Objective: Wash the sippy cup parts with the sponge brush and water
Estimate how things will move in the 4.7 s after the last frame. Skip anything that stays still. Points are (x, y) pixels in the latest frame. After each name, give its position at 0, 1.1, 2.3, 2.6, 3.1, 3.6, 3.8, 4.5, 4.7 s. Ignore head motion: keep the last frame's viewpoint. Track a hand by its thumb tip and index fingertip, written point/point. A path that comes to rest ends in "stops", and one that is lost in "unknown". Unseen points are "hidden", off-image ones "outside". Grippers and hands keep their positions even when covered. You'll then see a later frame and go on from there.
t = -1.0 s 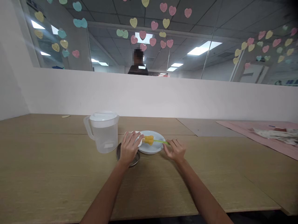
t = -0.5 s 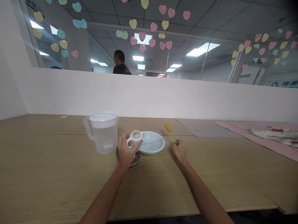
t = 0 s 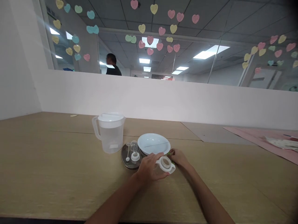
thin wire straw brush: (155, 145) (155, 145) (156, 138) (164, 123) (152, 134) (150, 136) (150, 136) stops
clear silicone nipple with straw: (128, 149) hidden (149, 142) (147, 144) stops
left hand: (168, 174)/(163, 154) (129, 150)/(130, 149) (148, 143)/(150, 143) (146, 146)/(149, 148) (144, 144)/(147, 148) (145, 145)/(147, 149) stops

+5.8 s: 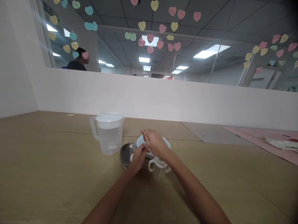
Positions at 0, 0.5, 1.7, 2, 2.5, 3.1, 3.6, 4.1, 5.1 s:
thin wire straw brush: hidden hidden (160, 133) (166, 124) (157, 139) (156, 142) (153, 148) stops
clear silicone nipple with straw: (145, 146) hidden (147, 143) (148, 146) (145, 144) (146, 141) (154, 140) (151, 150) (158, 137)
white screw collar ring: (132, 157) (132, 157) (132, 157) (132, 157) (132, 157) (132, 157) (132, 157) (137, 155) (137, 142)
left hand: (147, 147)/(149, 151) (146, 143)/(146, 143) (145, 145)/(149, 148) (147, 148)/(150, 151) (148, 147)/(148, 148) (147, 146)/(146, 146) (130, 145)/(133, 144) (135, 153)/(138, 152) (134, 143)/(131, 141)
right hand: (142, 132)/(142, 141) (139, 138)/(139, 145) (152, 126)/(149, 131) (174, 115)/(171, 116) (163, 132)/(164, 132) (145, 144)/(146, 145) (155, 146)/(153, 146) (153, 153)/(152, 154) (160, 142)/(159, 144)

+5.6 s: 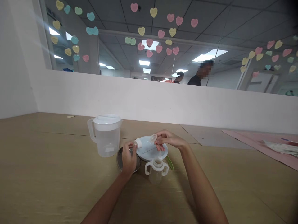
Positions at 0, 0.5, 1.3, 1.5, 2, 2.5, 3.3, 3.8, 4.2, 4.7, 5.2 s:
clear silicone nipple with straw: (154, 138) (154, 144) (149, 146) (142, 147) (144, 146) (158, 135) (162, 149) (158, 154) stops
white screw collar ring: (138, 143) (139, 144) (146, 146) (146, 146) (149, 143) (167, 134) (164, 154) (159, 159) (158, 162) stops
left hand: (135, 146)/(134, 145) (135, 147)/(136, 144) (140, 152)/(142, 148) (139, 150)/(141, 150) (140, 149)/(140, 147) (161, 166)/(164, 158) (160, 162)/(156, 152) (160, 165)/(155, 150) (163, 170)/(156, 151) stops
right hand: (155, 143)/(155, 145) (157, 151)/(156, 151) (142, 156)/(137, 144) (142, 155)/(138, 147) (146, 151)/(145, 147) (160, 141)/(160, 136) (162, 155)/(161, 151) (156, 159)/(159, 155) (162, 159)/(157, 158) (152, 151)/(162, 162) (162, 162)/(158, 153)

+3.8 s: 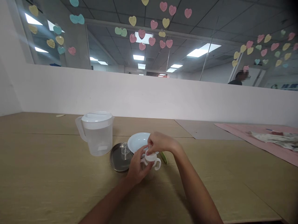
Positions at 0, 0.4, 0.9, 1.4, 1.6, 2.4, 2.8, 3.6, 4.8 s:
clear dome cap: (124, 149) (124, 149) (124, 149) (124, 149) (124, 149) (124, 149) (124, 149) (130, 146) (150, 150)
left hand: (152, 162)/(147, 147) (156, 166)/(149, 148) (155, 168)/(148, 146) (155, 167)/(148, 147) (155, 166)/(147, 146) (152, 167)/(147, 144) (153, 166)/(148, 146) (132, 147)/(130, 138) (149, 158)/(148, 145)
right hand: (149, 156)/(152, 152) (154, 155)/(149, 155) (144, 149)/(155, 158) (154, 159)/(151, 150) (158, 157)/(153, 149) (147, 158)/(149, 153) (150, 157)/(149, 153) (148, 160)/(150, 153) (148, 160)/(147, 153)

